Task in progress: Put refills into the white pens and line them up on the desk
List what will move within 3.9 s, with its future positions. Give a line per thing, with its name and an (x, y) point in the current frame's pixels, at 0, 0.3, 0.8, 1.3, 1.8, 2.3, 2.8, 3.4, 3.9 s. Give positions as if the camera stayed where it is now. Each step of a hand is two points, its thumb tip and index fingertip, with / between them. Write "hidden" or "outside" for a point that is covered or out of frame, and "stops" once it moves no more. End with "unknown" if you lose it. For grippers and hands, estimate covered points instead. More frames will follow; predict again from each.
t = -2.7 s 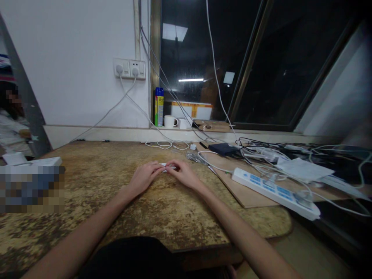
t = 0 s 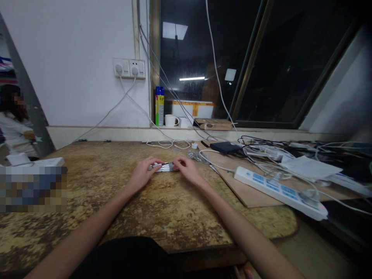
left hand: (162, 165)/(165, 165) (163, 164)/(167, 162) (153, 167)/(156, 163) stops
right hand: (174, 161)/(173, 165) (172, 160)/(172, 167) (179, 159)/(178, 166) (178, 163)/(177, 162) (179, 161)/(178, 161) (182, 157)/(179, 165) (183, 156)/(180, 168) (179, 160)/(179, 168) (178, 166)/(177, 165)

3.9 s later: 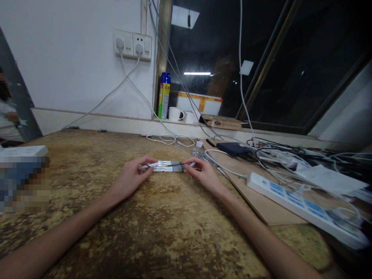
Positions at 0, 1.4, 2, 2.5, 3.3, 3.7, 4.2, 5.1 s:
white pen: (150, 165) (150, 165) (150, 165) (150, 165) (154, 169) (157, 173) (156, 171) (160, 172)
pen refill with grey grip section: (177, 164) (178, 165) (177, 164) (177, 164) (176, 167) (174, 171) (174, 169) (178, 167)
left hand: (155, 167)/(159, 164) (155, 167)/(159, 164) (155, 168)/(160, 164) (156, 167)/(160, 164) (159, 172)/(164, 168) (162, 175)/(166, 171) stops
right hand: (185, 167)/(183, 166) (189, 159)/(186, 172) (186, 162)/(184, 171) (184, 167)/(182, 165) (181, 169)/(179, 168) (176, 171)/(175, 176) (183, 165)/(179, 168) (177, 170)/(177, 167)

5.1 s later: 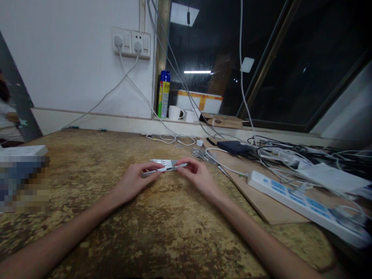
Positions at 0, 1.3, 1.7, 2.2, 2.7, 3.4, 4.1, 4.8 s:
white pen: (159, 170) (162, 174) (163, 174) (164, 174) (165, 175) (167, 175) (159, 177) (184, 163)
left hand: (162, 173)/(166, 169) (164, 177)/(169, 173) (165, 178)/(170, 173) (165, 177)/(170, 174) (165, 178)/(170, 175) (168, 178)/(171, 174) (165, 169)/(166, 176) (154, 161)/(156, 173)
right hand: (177, 169)/(176, 166) (176, 171)/(172, 169) (177, 169)/(172, 173) (176, 172)/(171, 172) (175, 172)/(170, 172) (177, 168)/(171, 170) (165, 162)/(161, 162) (196, 141)/(194, 147)

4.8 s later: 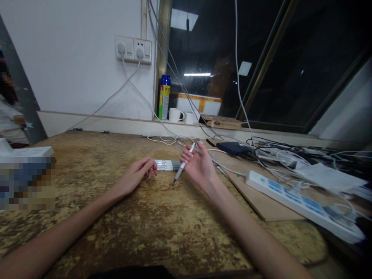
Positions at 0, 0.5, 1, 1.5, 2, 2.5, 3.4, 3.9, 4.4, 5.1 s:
white pen: (184, 163) (188, 161) (192, 158) (191, 159) (192, 158) (191, 159) (192, 159) (191, 156) (162, 167) (168, 181)
left hand: (156, 161)/(157, 172) (154, 160)/(156, 171) (153, 159)/(154, 171) (153, 158)/(155, 171) (154, 159)/(156, 172) (154, 159)/(156, 172) (155, 160)/(156, 172) (155, 161)/(157, 173) (163, 171)/(165, 168) (160, 185)/(161, 183)
right hand: (195, 141)/(194, 148) (200, 143)/(202, 148) (206, 140)/(203, 143) (204, 140)/(204, 143) (204, 140)/(204, 143) (204, 140)/(204, 142) (204, 140)/(203, 142) (196, 144)/(196, 143) (166, 170)/(163, 168) (179, 185)/(176, 186)

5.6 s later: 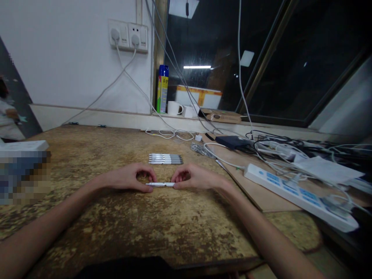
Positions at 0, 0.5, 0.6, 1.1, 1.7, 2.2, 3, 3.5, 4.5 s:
left hand: (152, 190)/(157, 186) (153, 171)/(154, 171) (149, 165)/(151, 165) (146, 166)/(150, 164) (156, 166)/(161, 163) (158, 167)/(161, 165) (156, 162)/(157, 168) (158, 163)/(156, 173) (159, 163)/(156, 175)
right hand: (174, 189)/(172, 187) (184, 165)/(179, 164) (186, 164)/(181, 162) (182, 167)/(179, 165) (174, 167)/(173, 165) (176, 168)/(172, 167) (174, 166)/(171, 164) (171, 164)/(170, 164) (171, 165)/(170, 161)

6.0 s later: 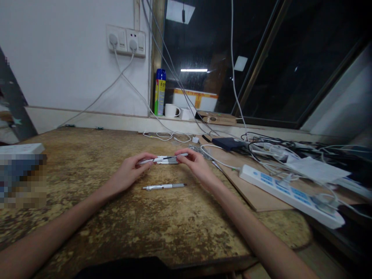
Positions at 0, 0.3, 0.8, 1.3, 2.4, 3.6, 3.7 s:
white pen: (153, 160) (150, 159) (150, 159) (147, 157) stops
pen refill with grey grip section: (177, 156) (181, 154) (174, 156) (177, 152) (176, 150) (179, 148) (179, 148)
left hand: (155, 162)/(160, 160) (153, 161)/(158, 158) (153, 161)/(158, 159) (150, 158)/(154, 156) stops
right hand: (177, 157)/(175, 155) (182, 153)/(180, 152) (178, 155)/(176, 162) (185, 148)/(183, 156) (182, 151)/(181, 150) (189, 145)/(185, 153) (189, 145)/(185, 154)

